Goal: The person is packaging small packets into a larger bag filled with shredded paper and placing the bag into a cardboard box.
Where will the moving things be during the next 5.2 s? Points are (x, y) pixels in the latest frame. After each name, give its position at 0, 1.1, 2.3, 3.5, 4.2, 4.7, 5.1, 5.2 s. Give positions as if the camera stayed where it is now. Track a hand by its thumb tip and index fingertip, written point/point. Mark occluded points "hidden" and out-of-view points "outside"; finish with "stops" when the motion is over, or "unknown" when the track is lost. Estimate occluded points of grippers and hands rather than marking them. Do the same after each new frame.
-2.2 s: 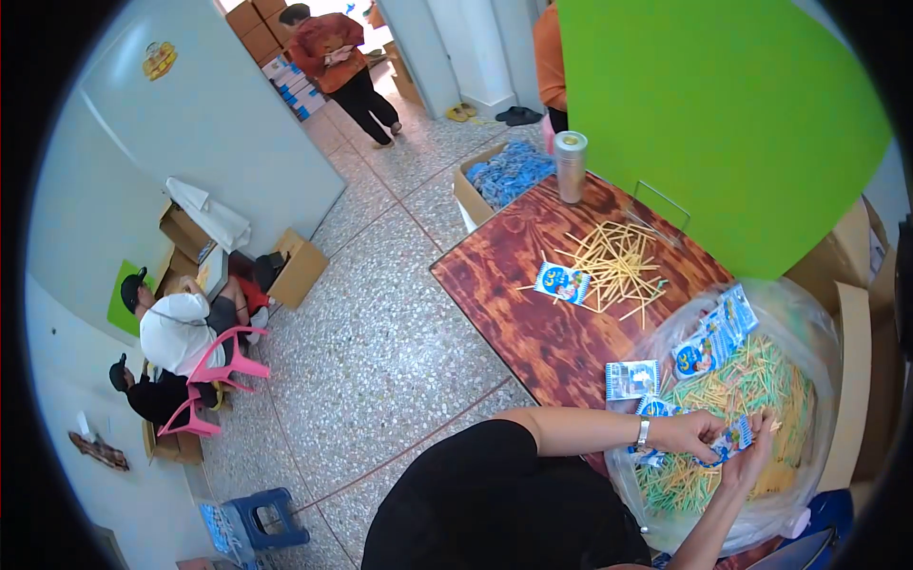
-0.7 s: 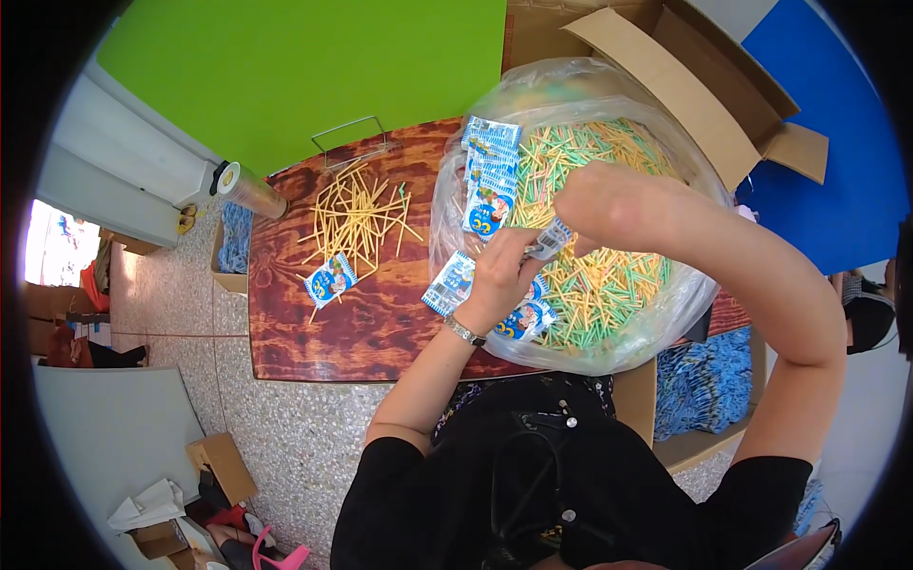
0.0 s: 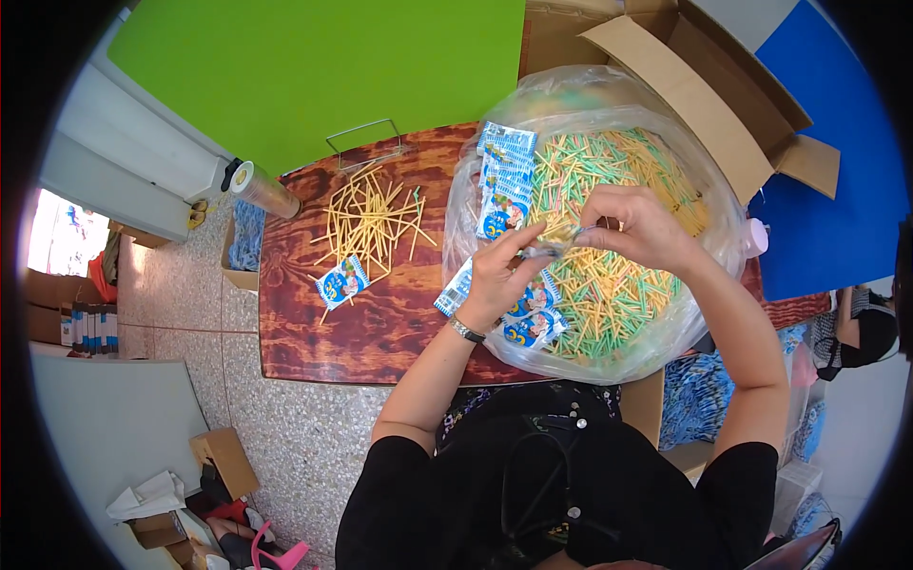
blue snack packet: (551, 242) (507, 210) hidden hidden hidden hidden hidden hidden
stack of blue snack packets: (505, 192) (505, 192) (499, 203) (679, 263) (693, 407) hidden hidden hidden
left hand: (544, 260)/(542, 227) (509, 235)/(488, 196) (510, 227)/(466, 166) (637, 273)/(665, 252) (672, 395)/(708, 375) (650, 377)/(685, 336) (644, 371)/(678, 329) (645, 365)/(675, 322)
right hand: (582, 242)/(591, 228) (520, 207)/(527, 179) (498, 179)/(499, 179) (690, 269)/(687, 250) (696, 402)/(706, 415) (678, 369)/(709, 384) stops

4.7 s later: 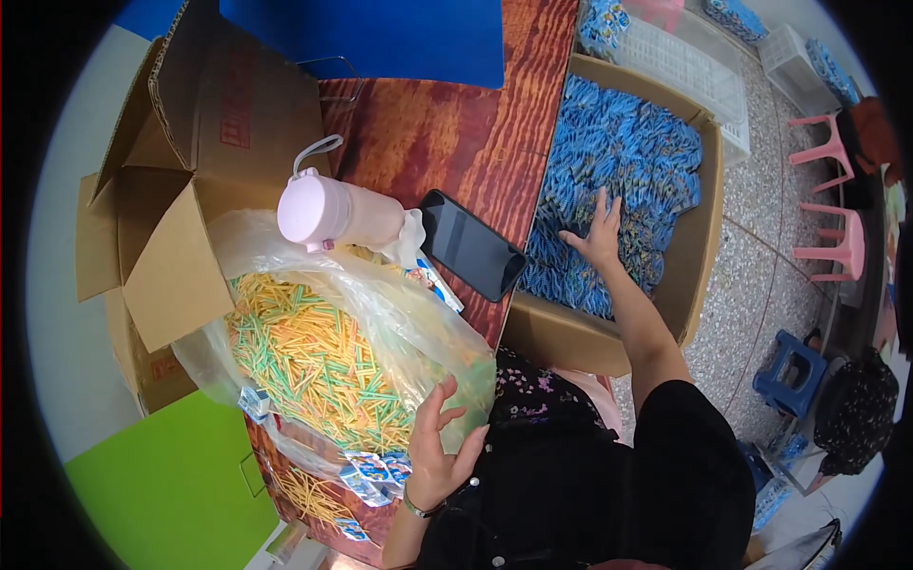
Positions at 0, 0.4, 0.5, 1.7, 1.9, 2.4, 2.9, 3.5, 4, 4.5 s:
blue snack packet: hidden hidden hidden (367, 472) (371, 475) (341, 457) (349, 445) (351, 442) (346, 438) (324, 447)
bunch of yellow sticks: hidden hidden hidden hidden hidden hidden hidden hidden (289, 267) (294, 438)
left hand: (480, 429)/(440, 382) (461, 446)/(417, 408) (450, 449)/(404, 415) (379, 462)/(381, 455) (385, 461)/(390, 459) (371, 447)/(364, 449) (372, 442)/(357, 438) (377, 440)/(359, 434) (370, 436)/(351, 428) (344, 444)/(332, 448)
right hand: (568, 226)/(609, 188) (572, 197)/(608, 166) (576, 199)/(616, 164) (363, 470)/(359, 459) (365, 473)/(359, 462) (347, 467)/(329, 451) (319, 302)/(309, 294) (357, 235)/(351, 223) (303, 287)/(312, 284) (305, 450)/(302, 433)

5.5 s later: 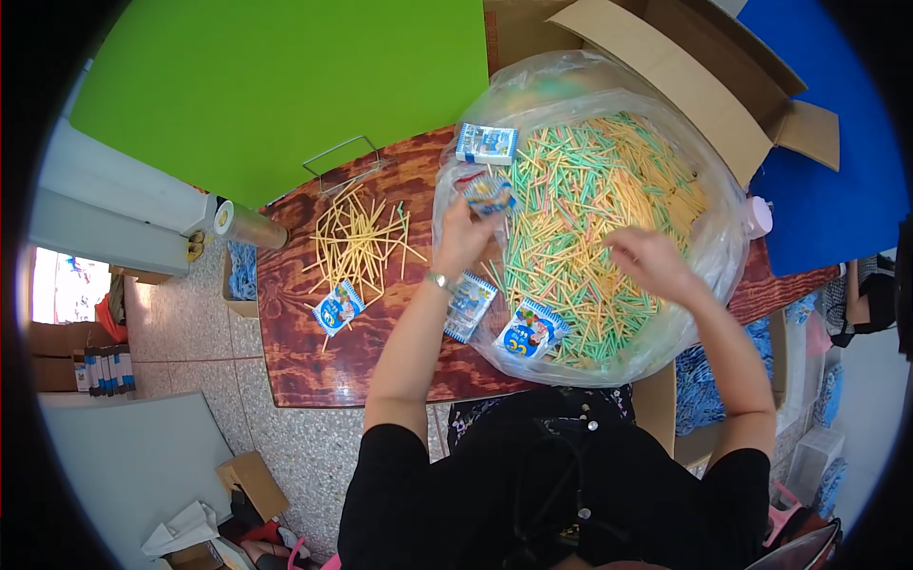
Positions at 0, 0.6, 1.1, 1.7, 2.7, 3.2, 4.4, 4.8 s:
blue snack packet: (488, 195) (475, 172) stops
blue snack packet: (529, 331) (523, 330) (542, 294) (589, 272) (561, 260) (567, 240) (566, 237) (509, 226)
bunch of yellow sticks: hidden hidden hidden hidden (676, 187) (608, 218) hidden hidden
left hand: (502, 216)/(495, 193) (468, 176)/(452, 161) (538, 302)/(532, 304) (575, 293)/(553, 293) (563, 280)/(544, 278) (564, 260)/(549, 249) (548, 257)/(553, 240) (533, 239)/(516, 208)
right hand: (610, 257)/(606, 241) (543, 318)/(547, 306) (557, 288)/(562, 277) (601, 277)/(596, 262) (678, 206)/(679, 203) (622, 234)/(632, 225) (617, 248)/(615, 225) (603, 238)/(592, 204)

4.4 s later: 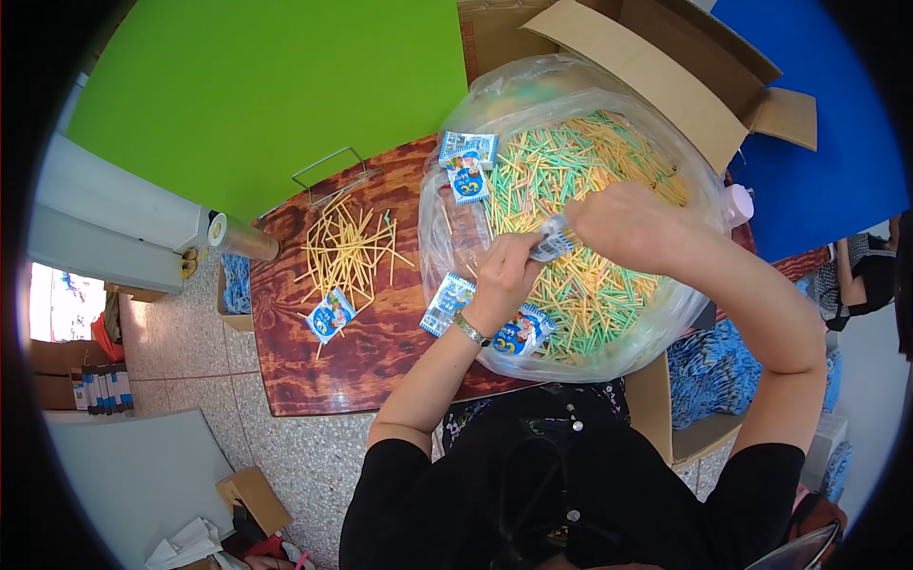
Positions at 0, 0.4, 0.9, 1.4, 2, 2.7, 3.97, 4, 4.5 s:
blue snack packet: (552, 238) (497, 230) (470, 200) (469, 182) stops
blue snack packet: (521, 331) (521, 331) (521, 331) (521, 331) (521, 316) (573, 272) (560, 251) stops
bunch of yellow sticks: hidden hidden hidden hidden hidden hidden (589, 237) (588, 237) (560, 241)
left hand: (536, 258)/(539, 241) (521, 241)/(504, 211) (478, 207)/(471, 183) (468, 176)/(455, 168) (518, 316)/(513, 307) (566, 288)/(542, 284) (556, 263)/(540, 255) (555, 264)/(539, 255) (556, 265)/(544, 238)
right hand: (601, 246)/(599, 224) (588, 237)/(576, 204) (563, 292)/(558, 278) (532, 321)/(543, 300) (550, 301)/(553, 295) (659, 210)/(662, 205) (612, 240)/(616, 234) (613, 241)/(615, 234) (583, 235)/(568, 204)

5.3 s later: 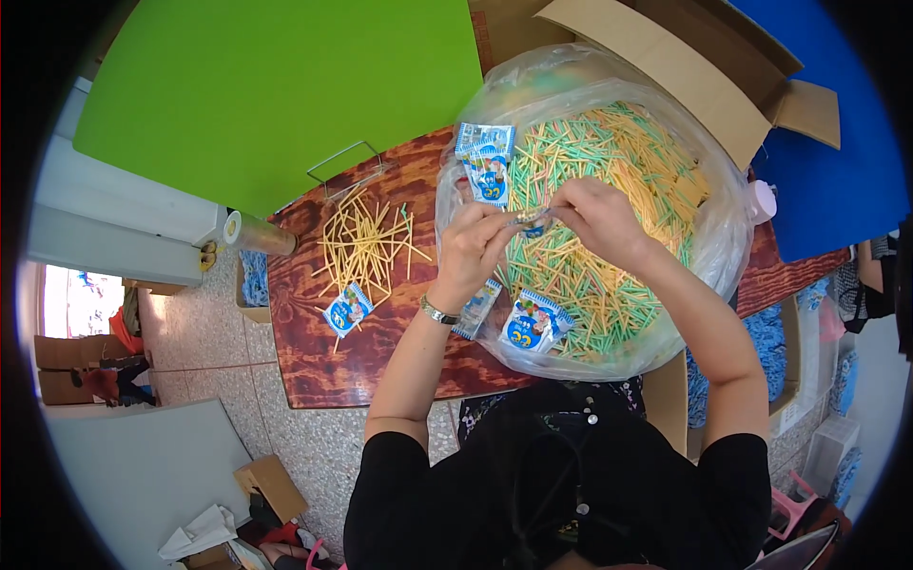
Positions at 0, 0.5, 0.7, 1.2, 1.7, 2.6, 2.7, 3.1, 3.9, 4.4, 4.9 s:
blue snack packet: (529, 222) (529, 206) (489, 178) stops
blue snack packet: (534, 323) (534, 323) (534, 323) (534, 323) (535, 315) (571, 285) (579, 286) (593, 266) (582, 257) (572, 242) (573, 237)
bunch of yellow sticks: hidden hidden hidden hidden hidden hidden hidden hidden hidden (683, 165) (603, 222)
left hand: (514, 228)/(516, 215) (503, 203)/(504, 208) (480, 172)/(477, 177) (479, 165)/(461, 150) (506, 236)/(500, 221) (565, 285)/(564, 286) (572, 283)/(559, 288) (591, 285)/(569, 283) (577, 279)/(559, 275) (567, 264)/(557, 256) (569, 256)/(557, 241)
right hand: (555, 219)/(556, 206) (551, 236)/(556, 224) (549, 275)/(549, 260) (546, 308)/(554, 290) (551, 297)/(546, 281) (590, 272)/(585, 244) (600, 269)/(593, 244) (615, 260)/(608, 243) (691, 194)/(688, 186) (676, 175)/(670, 177) (617, 232)/(627, 221)

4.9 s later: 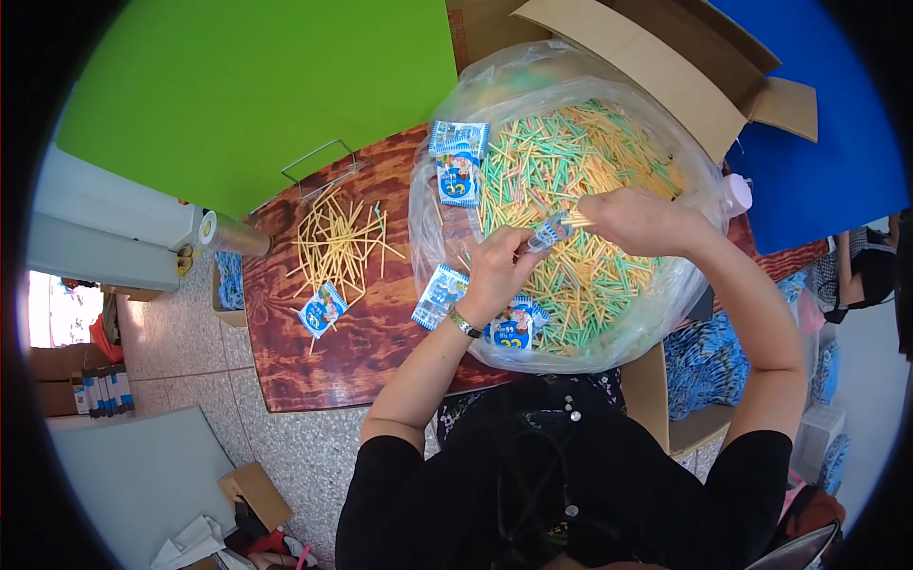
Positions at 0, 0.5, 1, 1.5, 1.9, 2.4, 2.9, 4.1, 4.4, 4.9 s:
blue snack packet: (546, 234) (534, 233) (525, 227) (465, 184) stops
blue snack packet: (512, 325) (512, 325) (512, 325) (512, 325) (512, 325) (513, 313) (532, 287) (549, 251) (546, 248) (537, 244)
bunch of yellow sticks: (576, 218) (543, 222) hidden hidden hidden hidden hidden hidden hidden hidden
left hand: (543, 252)/(530, 238) (539, 255)/(528, 235) (509, 237)/(510, 223) (453, 175)/(452, 180) (439, 166)/(427, 158) (500, 298)/(499, 280) (526, 291)/(527, 285) (547, 270)/(531, 268) (544, 268)/(526, 266) (536, 262)/(530, 255)
right hand: (591, 228)/(601, 217) (576, 227)/(551, 190) (547, 226)/(546, 218) (566, 246)/(563, 231) (521, 311)/(527, 295) (546, 300)/(527, 286) (540, 285)/(543, 269) (654, 201)/(660, 190) (657, 199)/(657, 191) (663, 180)/(658, 185)

